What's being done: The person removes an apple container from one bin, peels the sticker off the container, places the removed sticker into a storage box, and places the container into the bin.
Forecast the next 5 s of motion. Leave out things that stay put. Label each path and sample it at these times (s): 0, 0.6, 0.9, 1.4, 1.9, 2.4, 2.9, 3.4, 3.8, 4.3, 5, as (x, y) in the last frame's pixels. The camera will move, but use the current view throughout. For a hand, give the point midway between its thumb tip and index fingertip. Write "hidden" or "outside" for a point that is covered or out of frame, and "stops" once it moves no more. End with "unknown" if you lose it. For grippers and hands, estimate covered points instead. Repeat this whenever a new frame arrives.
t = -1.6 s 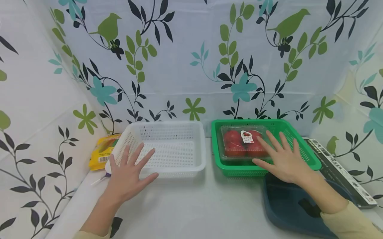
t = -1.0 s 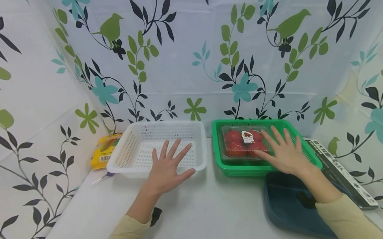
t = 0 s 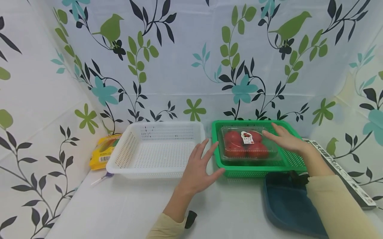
left hand: (217, 155) (226, 155) (230, 158) (230, 160) (228, 163) stops
right hand: (264, 127) (268, 123) (269, 123) (269, 125) (266, 129) (263, 135) (264, 138) (264, 139) (265, 136) (264, 135) (264, 132)

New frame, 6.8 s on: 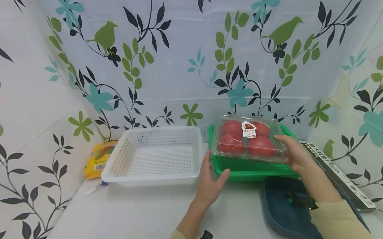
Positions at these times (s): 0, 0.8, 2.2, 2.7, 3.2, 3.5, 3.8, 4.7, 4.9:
clear plastic container of red fruit: (248, 139) (227, 157) (209, 191) (208, 200) (208, 206) (209, 208) (208, 209) stops
white printed fruit sticker: (249, 130) (227, 147) (209, 181) (208, 188) (207, 196) (209, 198) (208, 201) stops
left hand: (215, 158) (182, 158) (165, 180) (163, 186) (163, 193) (164, 196) (165, 197) (168, 199) (169, 199)
right hand: (270, 134) (253, 151) (239, 168) (240, 176) (239, 183) (239, 185) (238, 187) (236, 191) (235, 191)

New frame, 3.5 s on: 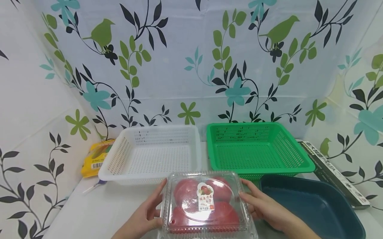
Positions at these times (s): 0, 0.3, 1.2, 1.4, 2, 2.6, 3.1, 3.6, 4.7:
left hand: (162, 194) (162, 196) (166, 197) (166, 198) (166, 198) (164, 193) (179, 194) (185, 199) (186, 200)
right hand: (236, 184) (235, 186) (233, 189) (232, 190) (233, 190) (237, 178) (218, 174) (201, 185) (198, 193)

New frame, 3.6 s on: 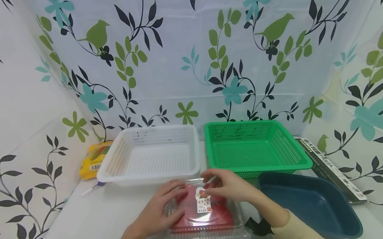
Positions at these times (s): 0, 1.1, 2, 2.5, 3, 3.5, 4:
white printed fruit sticker: (203, 200) (203, 202) (204, 203) (204, 203) (205, 202) (206, 200) (209, 195)
right hand: (199, 185) (197, 193) (197, 194) (198, 193) (199, 193) (202, 190) (206, 185)

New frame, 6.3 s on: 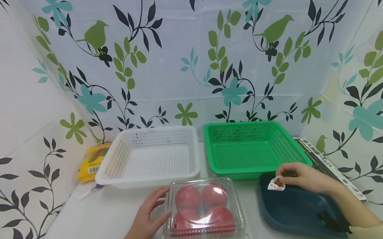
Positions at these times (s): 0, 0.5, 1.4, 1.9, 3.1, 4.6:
white printed fruit sticker: (276, 184) (278, 198) (277, 203) stops
right hand: (275, 179) (272, 193) (273, 190) (256, 182) (232, 191) (229, 196)

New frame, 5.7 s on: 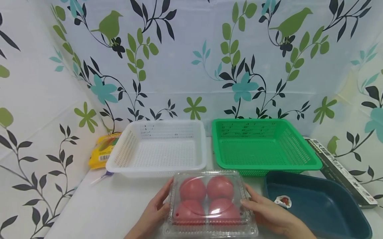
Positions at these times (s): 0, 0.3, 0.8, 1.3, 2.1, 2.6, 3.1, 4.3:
clear plastic container of red fruit: (208, 202) (210, 202) (211, 203) (211, 190) (199, 150) (182, 140) (169, 132) (158, 131)
left hand: (171, 186) (171, 187) (169, 186) (167, 174) (141, 164) (123, 172) (114, 166) (110, 164)
right hand: (238, 188) (239, 188) (242, 189) (242, 175) (228, 142) (207, 132) (192, 122) (174, 122)

